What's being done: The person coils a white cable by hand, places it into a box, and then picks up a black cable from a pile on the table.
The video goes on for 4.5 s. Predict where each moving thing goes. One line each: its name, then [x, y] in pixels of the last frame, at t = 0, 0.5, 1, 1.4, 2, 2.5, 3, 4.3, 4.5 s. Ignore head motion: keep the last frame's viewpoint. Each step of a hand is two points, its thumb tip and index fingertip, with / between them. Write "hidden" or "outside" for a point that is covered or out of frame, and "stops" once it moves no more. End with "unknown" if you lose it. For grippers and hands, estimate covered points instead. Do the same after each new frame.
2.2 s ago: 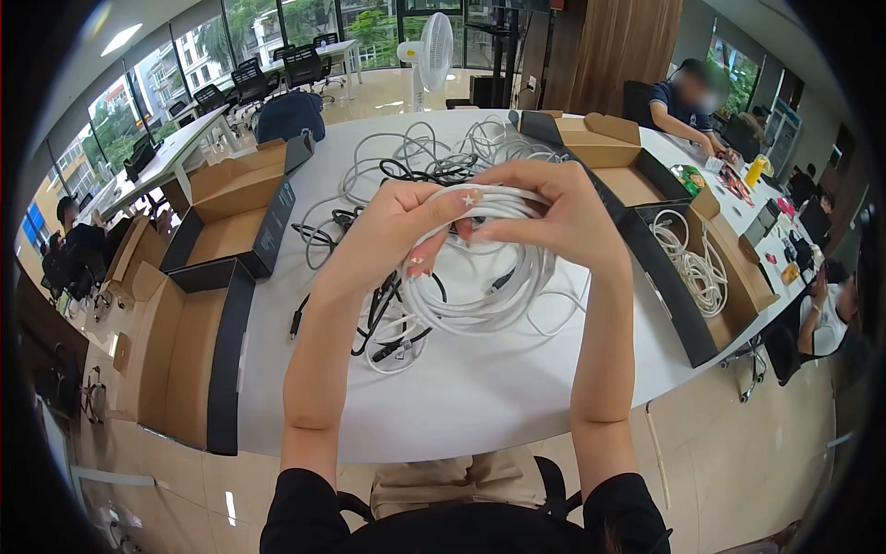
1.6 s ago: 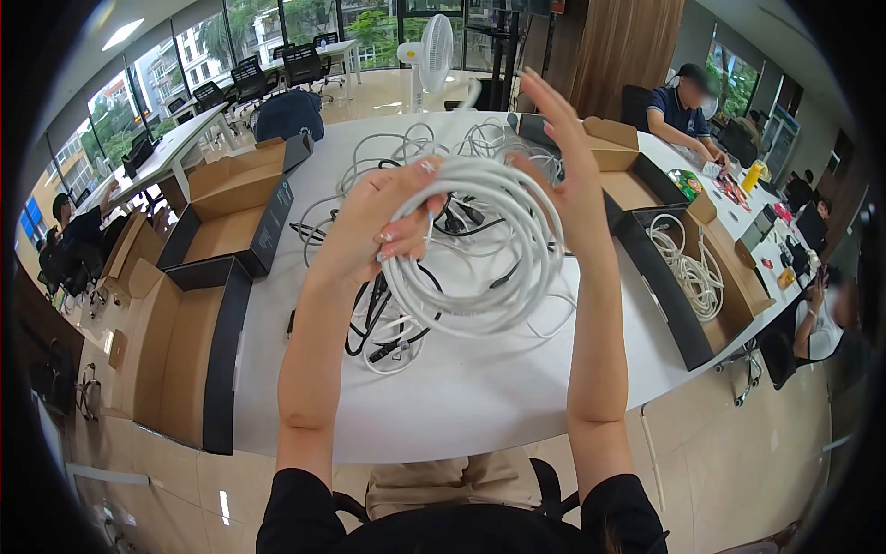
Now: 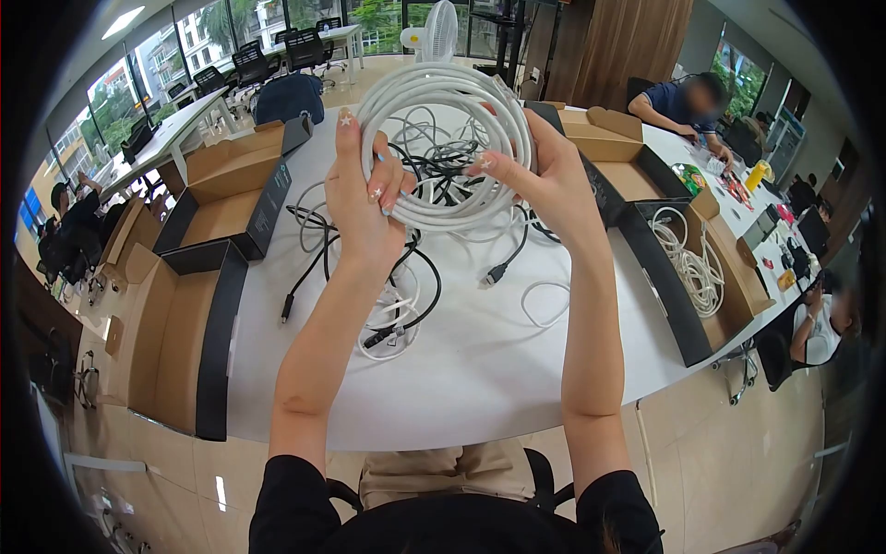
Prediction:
thick coiled white cable: [446, 147] [439, 137] [481, 173] [476, 165] [449, 164] [434, 136] [448, 146] [587, 143] [549, 177]
left hand: [338, 118]/[384, 149] [333, 142]/[389, 173] [450, 146]/[446, 103] [435, 138]/[442, 114] [408, 128]/[416, 108] [381, 118]/[379, 94] [399, 136]/[394, 113] outside/[344, 534] [359, 199]/[384, 129]
right hand: [478, 155]/[483, 112] [477, 124]/[472, 131] [504, 137]/[508, 134] [522, 127]/[506, 132] [572, 123]/[554, 110] [526, 118]/[516, 88] [494, 120]/[514, 85] [640, 111]/[647, 90] [582, 145]/[586, 101]

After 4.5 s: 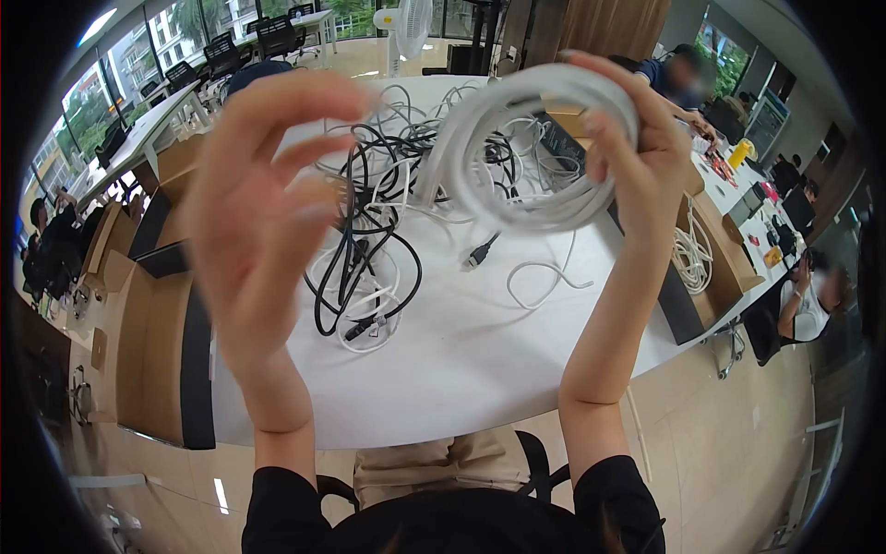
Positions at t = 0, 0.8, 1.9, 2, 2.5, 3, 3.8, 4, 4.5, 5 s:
thick coiled white cable: [540, 150] [473, 197] [748, 266] [731, 271] [700, 287] stops
long loose white cable: [565, 260] [565, 260] [565, 260] [565, 260] [565, 260] [565, 260] [565, 260] [565, 260] [568, 246] [548, 270]
left hand: [309, 181]/[344, 97] [386, 200]/[384, 138] [560, 352]/[576, 324] [558, 351]/[569, 327] [557, 344]/[565, 323] [557, 343]/[565, 322] [552, 346]/[560, 324] [550, 346]/[559, 327] [544, 301]/[551, 279] [421, 245]/[436, 211]
right hand: [575, 114]/[579, 67] [482, 212]/[534, 153] [754, 243]/[763, 254] [743, 248]/[746, 252] [697, 264]/[703, 266] [703, 237]/[721, 219] [672, 257]/[675, 225] [676, 240]/[685, 216] [648, 220]/[641, 203] [522, 301]/[516, 260]

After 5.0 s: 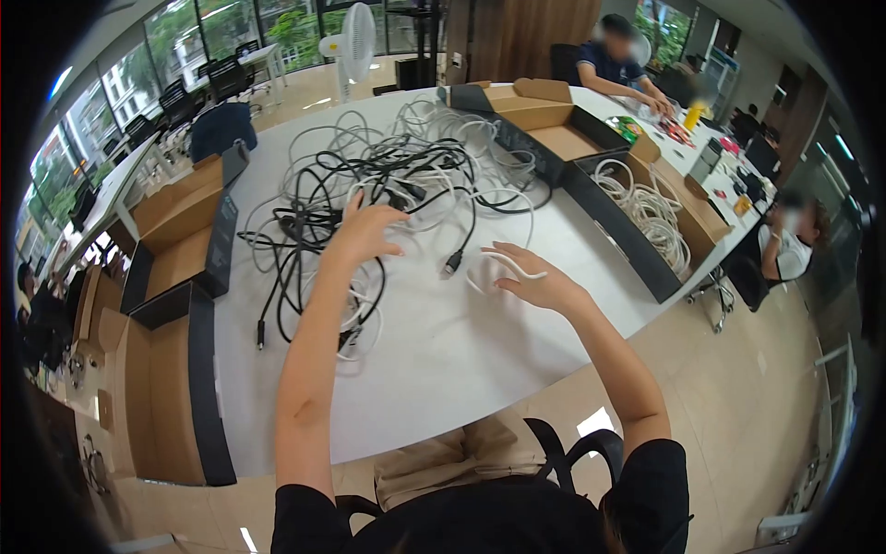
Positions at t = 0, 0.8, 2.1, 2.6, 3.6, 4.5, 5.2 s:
long loose white cable: [519, 256] [506, 141] [527, 161] [525, 166] [513, 165] [559, 181] [576, 142]
black power cable: [475, 201] [475, 201] [477, 204] [472, 202] [486, 193] [505, 210] [493, 229]
tangled black cable: [408, 166] [408, 166] [408, 166] [408, 166] [408, 166] [387, 164] [396, 183]
left hand: [397, 255]/[405, 221] [382, 203]/[388, 179] [479, 284]/[487, 258] [457, 254]/[454, 238] [421, 246]/[407, 219] [463, 151]/[470, 149] [364, 162]/[387, 150]
right hand: [499, 288]/[486, 253] [491, 123]/[485, 117] [560, 93]/[543, 85] [508, 95]/[507, 95] [527, 146]/[525, 151] [602, 148]/[591, 144] [717, 119]/[708, 106]

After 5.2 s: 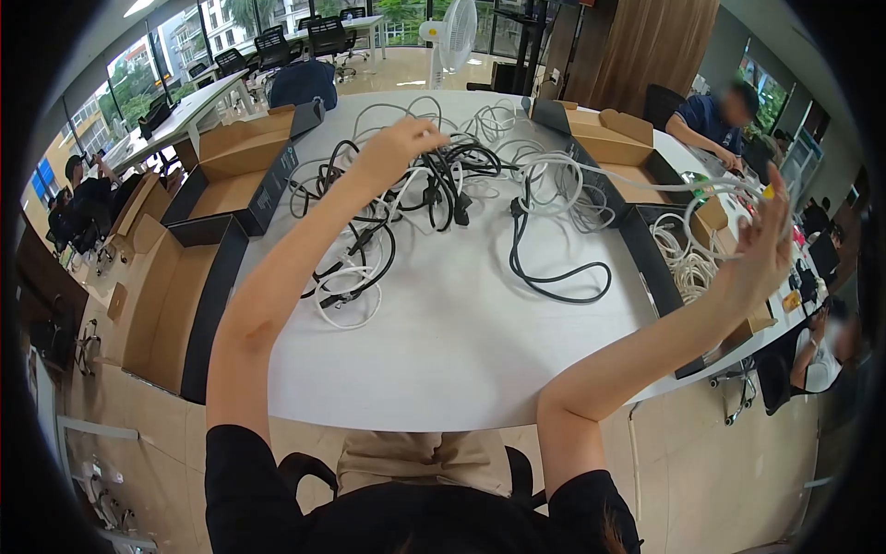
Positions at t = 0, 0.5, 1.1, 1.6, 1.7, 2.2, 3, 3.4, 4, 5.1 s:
long loose white cable: [637, 183] [652, 218] [619, 134] [598, 76] [560, 82] [464, 160] [420, 159] [405, 151] [392, 129] [408, 138]
black power cable: [529, 249] [503, 279] [501, 268] stops
tangled black cable: [450, 177] [462, 231] [443, 178] stops
left hand: [417, 148]/[443, 143] [473, 194]/[505, 174] [501, 76]/[508, 97] outside outside [386, 108]/[400, 127] [386, 139]/[400, 151] [392, 180]/[400, 168] [330, 112]/[365, 107] [366, 122]/[412, 132]
right hand: [785, 193]/[779, 175] [826, 266]/[827, 237] [802, 210]/[792, 183] [752, 160]/[738, 138] [734, 145]/[717, 126] [600, 108]/[586, 114] [558, 75]/[521, 88] [534, 96]/[510, 97] [355, 202]/[379, 206] [482, 101]/[474, 106]

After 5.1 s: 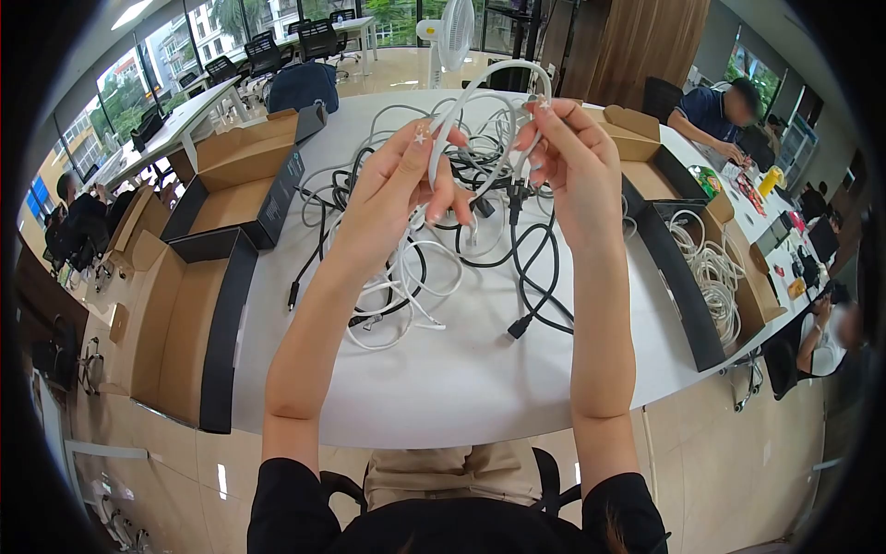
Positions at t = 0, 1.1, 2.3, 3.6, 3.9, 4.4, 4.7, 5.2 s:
long loose white cable: [464, 145] [412, 170] [408, 177] [403, 168] [399, 174] [393, 159] [397, 140] [389, 139]
left hand: [421, 126]/[466, 138] [351, 109]/[394, 112] [346, 110]/[388, 119] [304, 105]/[347, 112] [311, 105]/[355, 117] [317, 117]/[360, 119] [351, 121]/[386, 135] [336, 141]/[400, 131]
right hand: [542, 108]/[531, 113] [470, 176]/[463, 155] [431, 183]/[460, 185] [466, 130]/[459, 113] [435, 181]/[442, 164] [412, 169]/[428, 163] [394, 188]/[413, 181] [402, 184]/[414, 178]

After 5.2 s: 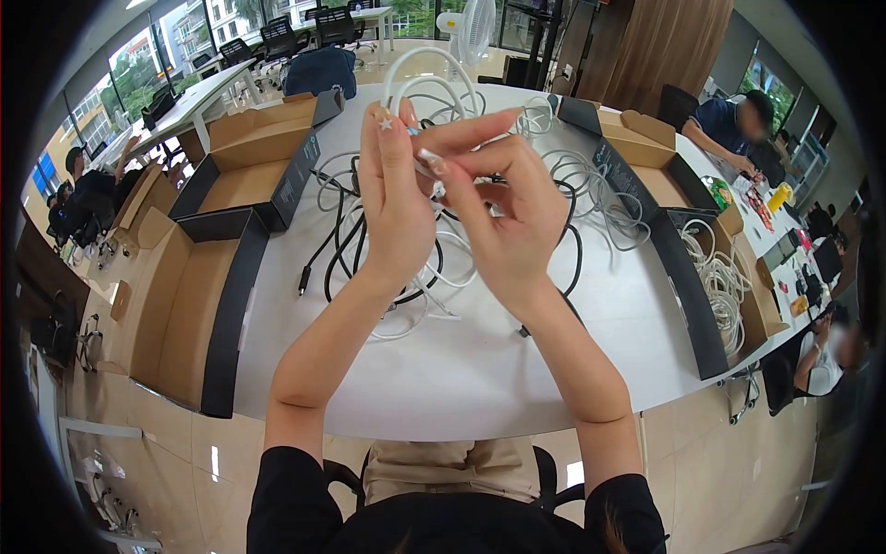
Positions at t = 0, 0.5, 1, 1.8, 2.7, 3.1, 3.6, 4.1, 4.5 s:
long loose white cable: [432, 125] [426, 131] [430, 133] [452, 119] [471, 144] [452, 145] [417, 145] [417, 143] [433, 150]
left hand: [377, 121]/[441, 118] [375, 117]/[420, 90] [406, 103]/[432, 104] [405, 100]/[439, 87] [392, 93]/[444, 95] [351, 80]/[382, 93] [310, 79]/[333, 94] [299, 71]/[334, 78] [326, 73]/[346, 91]
right hand: [442, 171]/[456, 166] [447, 168]/[461, 158] [454, 165]/[463, 154] [478, 165]/[474, 161] [547, 112]/[565, 77] [524, 123]/[501, 83] [435, 177]/[422, 147] [480, 155]/[468, 146] [530, 159]/[524, 145]

